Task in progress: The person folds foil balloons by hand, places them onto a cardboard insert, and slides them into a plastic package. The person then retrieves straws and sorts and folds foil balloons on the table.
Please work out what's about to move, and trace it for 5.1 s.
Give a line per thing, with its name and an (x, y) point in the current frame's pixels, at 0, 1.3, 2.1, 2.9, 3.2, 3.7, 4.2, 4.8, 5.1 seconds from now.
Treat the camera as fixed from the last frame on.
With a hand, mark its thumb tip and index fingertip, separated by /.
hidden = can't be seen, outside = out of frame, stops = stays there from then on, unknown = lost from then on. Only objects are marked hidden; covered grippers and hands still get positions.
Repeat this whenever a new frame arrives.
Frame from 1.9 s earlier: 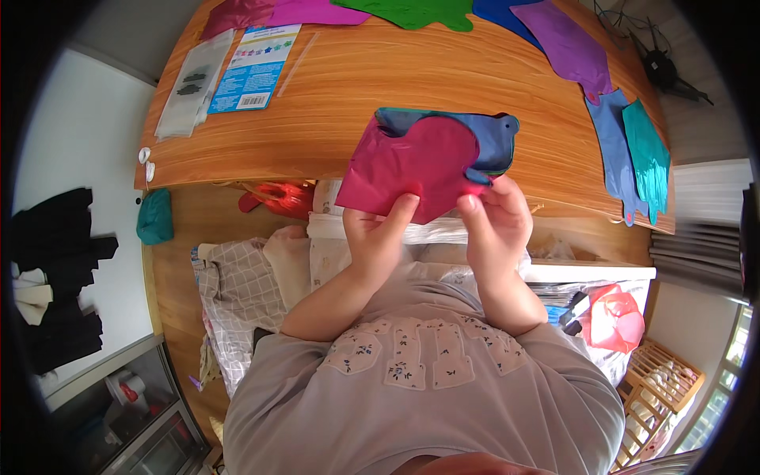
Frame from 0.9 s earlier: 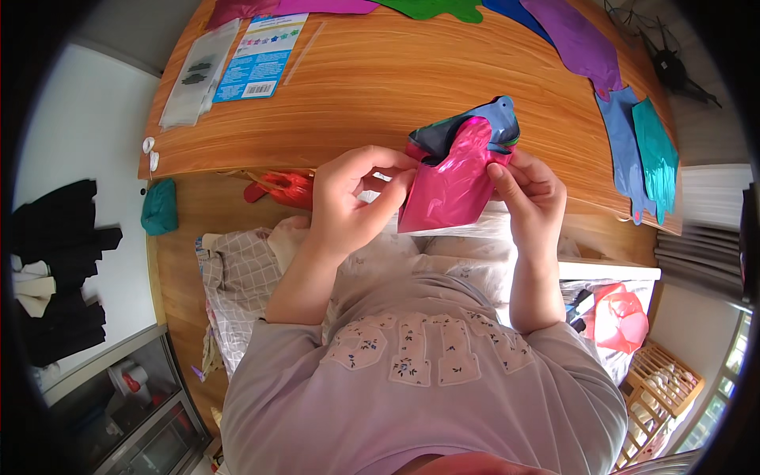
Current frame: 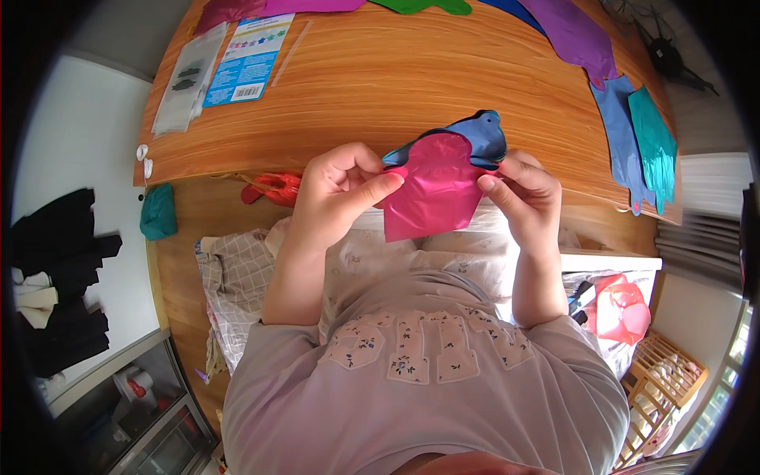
folded pink foil balloon bundle: (439, 180) (459, 232) (489, 177) (478, 129) (479, 132) (486, 136) (481, 138) (477, 141) (478, 131)
left hand: (389, 186)/(392, 170) (406, 182)/(423, 175) (423, 164)/(454, 154) (489, 165)/(508, 103) (485, 167)/(504, 104) (485, 165)/(512, 111) (483, 169)/(513, 111) (481, 188)/(511, 103) (493, 185)/(501, 86)
right hand: (482, 182)/(483, 161) (515, 213)/(508, 203) (540, 196)/(536, 184) (513, 178)/(497, 157) (530, 177)/(528, 160) (521, 176)/(518, 156) (504, 201)/(498, 165) (507, 194)/(496, 164) (503, 193)/(487, 161)

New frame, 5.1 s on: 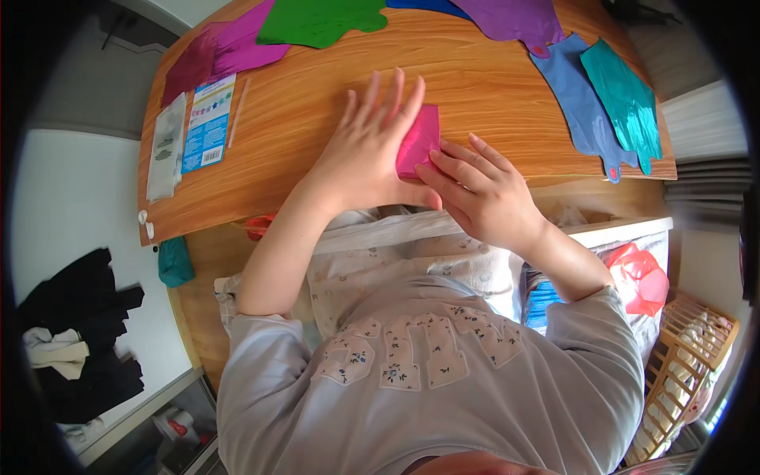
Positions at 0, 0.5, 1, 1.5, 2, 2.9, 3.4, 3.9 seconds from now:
folded pink foil balloon bundle: (411, 142) (350, 173) (336, 196) (288, 171) (302, 109) (278, 135) (282, 145) (292, 129)
printed cardboard insert: (208, 123) (208, 123) (208, 123) (208, 123) (209, 127) (244, 156) (269, 127) (280, 125)
left hand: (440, 191)/(423, 91) (367, 191)/(381, 182) (353, 225)/(359, 201) (303, 202)/(313, 189) (229, 176)/(204, 144) (211, 194)/(227, 160) (247, 178)/(256, 148) (266, 151)/(270, 138)
right hand: (453, 196)/(425, 170) (418, 209)/(382, 194) (349, 179)/(317, 138) (302, 190)/(283, 175) (306, 113)/(296, 101) (284, 145)/(271, 129) (289, 152)/(277, 138) (290, 151)/(274, 130)

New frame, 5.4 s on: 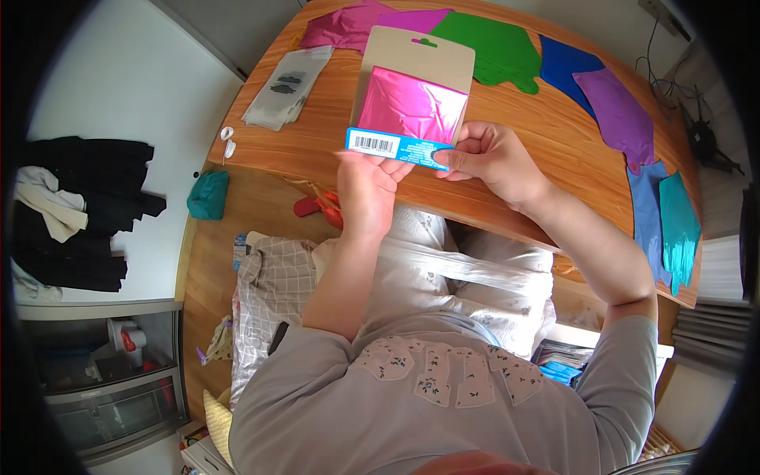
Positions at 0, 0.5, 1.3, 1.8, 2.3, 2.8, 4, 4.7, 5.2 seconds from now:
folded pink foil balloon bundle: (412, 109) (404, 118) (319, 154) (247, 204) (241, 189) (296, 204) (378, 197) (385, 191) (456, 177)
printed cardboard insert: (412, 97) (399, 110) (294, 160) (239, 194) (235, 183) (297, 196) (403, 202) (408, 196) (475, 179)
clear plastic bag: (286, 84) (286, 84) (286, 84) (286, 84) (276, 84) (374, 110) (504, 177) (503, 176) (519, 185)
left hand: (360, 140)/(384, 121) (401, 153)/(392, 134) (324, 185)/(314, 168) (248, 234)/(212, 219) (241, 219)/(223, 195) (274, 219)/(271, 180) (351, 188)/(376, 172) (357, 181)/(383, 166) (428, 183)/(447, 158)
right hand: (438, 157)/(437, 151) (466, 123)/(486, 117) (287, 123)/(298, 125) (288, 103)/(288, 94) (284, 97)/(284, 91) (386, 150)/(372, 136) (490, 217)/(486, 195) (491, 203)/(491, 180) (502, 204)/(502, 162)

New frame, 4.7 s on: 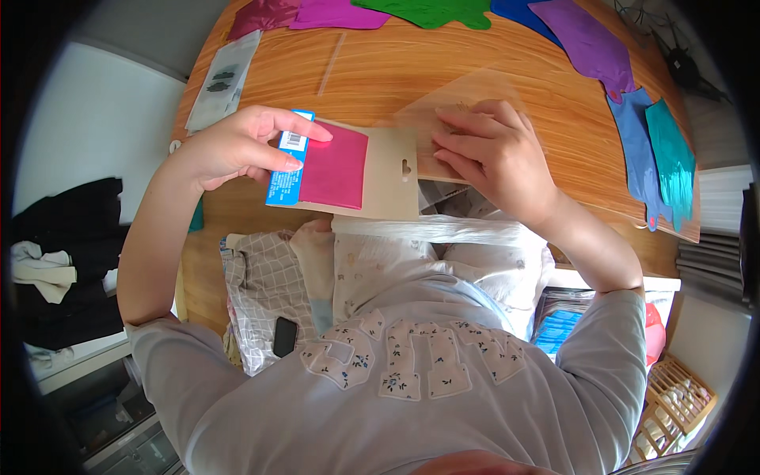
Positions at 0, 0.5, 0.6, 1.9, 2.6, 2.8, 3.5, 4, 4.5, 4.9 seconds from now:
folded pink foil balloon bundle: (332, 166) (411, 134) (425, 135) (428, 130) (428, 129) (429, 129) (474, 137) (472, 133) (491, 132) (493, 132)
printed cardboard insert: (351, 167) (426, 132) (437, 133) (448, 130) (449, 129) (449, 129) (483, 132) (481, 133) (500, 131) (504, 130)
clear plastic bag: (463, 122) (485, 129) (495, 131) (485, 125) (479, 124) (480, 124) (490, 129) (490, 131) (501, 128) (497, 130)
left hand: (298, 164)/(326, 140) (380, 146)/(397, 115) (396, 147)/(414, 110) (419, 161)/(414, 101) (422, 168)/(414, 102) (423, 167)/(414, 101) (472, 173)/(466, 103) (449, 162)/(436, 111) (461, 167)/(462, 100) (474, 171)/(459, 96)
right hand: (455, 155)/(450, 130) (470, 154)/(461, 107) (459, 161)/(443, 113) (481, 135)/(477, 92) (479, 124)/(475, 101) (481, 123)/(475, 100) (483, 153)/(470, 112) (484, 170)/(477, 103) (483, 170)/(483, 100) (490, 177)/(485, 108)

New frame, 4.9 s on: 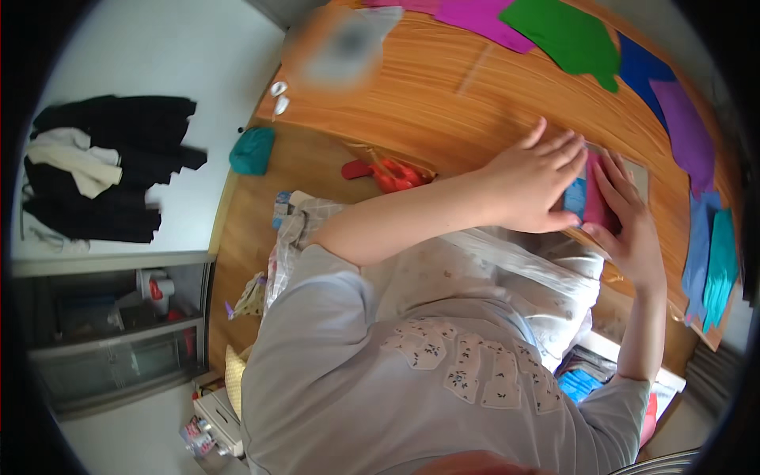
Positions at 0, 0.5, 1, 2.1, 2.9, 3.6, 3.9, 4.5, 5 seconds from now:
folded pink foil balloon bundle: (597, 190) (572, 199) (558, 194) hidden (521, 158) (501, 164) (418, 148) hidden hidden
printed cardboard insert: (607, 192) (582, 198) (577, 198) (499, 260) (541, 155) (524, 159) (438, 139) (278, 229) (284, 227)
clear plastic bag: (607, 192) (571, 196) (556, 192) (479, 256) (533, 152) (532, 157) (536, 135) (556, 105) (556, 105)
left hand: (570, 219)/(579, 146) (535, 238)/(546, 168) (521, 223)/(457, 133) (421, 214)/(457, 215) (475, 182)/(485, 161) (461, 173)/(463, 147) (387, 159)/(386, 139) (255, 223)/(261, 206) (251, 228)/(257, 215)
right hand: (583, 230)/(598, 166) (605, 225)/(629, 182) (597, 253)/(625, 231) (565, 284)/(571, 262) (579, 186)/(593, 154) (562, 194)/(580, 170) (597, 151)/(603, 128) (342, 116)/(324, 103) (299, 128)/(295, 113)

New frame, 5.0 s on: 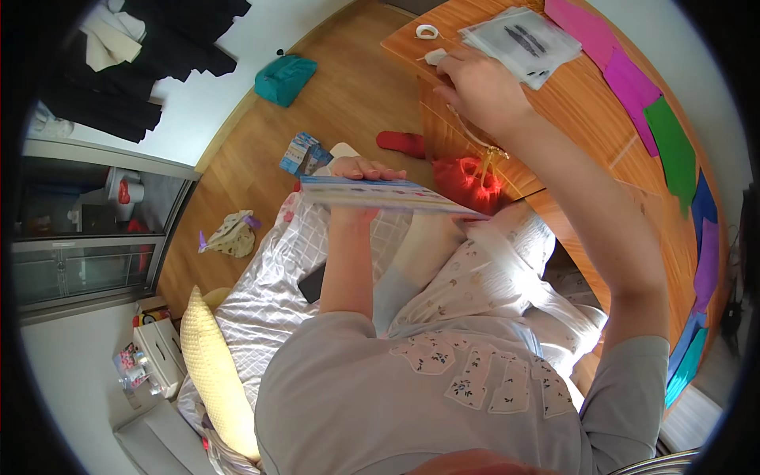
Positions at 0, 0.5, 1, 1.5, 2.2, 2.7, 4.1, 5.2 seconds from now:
folded pink foil balloon bundle: hidden (433, 189) (553, 225) (593, 227) (551, 180) (566, 188) (615, 217) (619, 220)
printed cardboard insert: (386, 197) (434, 183) (582, 176) (616, 188) (563, 187) (571, 200) (625, 223) (627, 222)
clear plastic bag: (646, 204) (646, 204) (646, 204) (646, 204) (616, 210) (620, 221) (619, 228) (619, 220)
small white ribbon coil: (436, 56) (460, 96) (609, 223) hidden hidden hidden hidden hidden
left hand: (335, 179)/(355, 166) (403, 192)/(409, 165) (539, 225)/(543, 198) (581, 238)/(592, 214) (535, 170)/(540, 126) (572, 165)/(569, 158) (608, 240)/(631, 199) (611, 249)/(633, 203)
right hand: (442, 90)/(442, 72) (476, 107)/(479, 101) (617, 242)/(616, 227) (637, 255)/(641, 240) (631, 245)/(635, 226) (629, 250)/(636, 234) (627, 261)/(637, 222) (639, 240)/(641, 217)

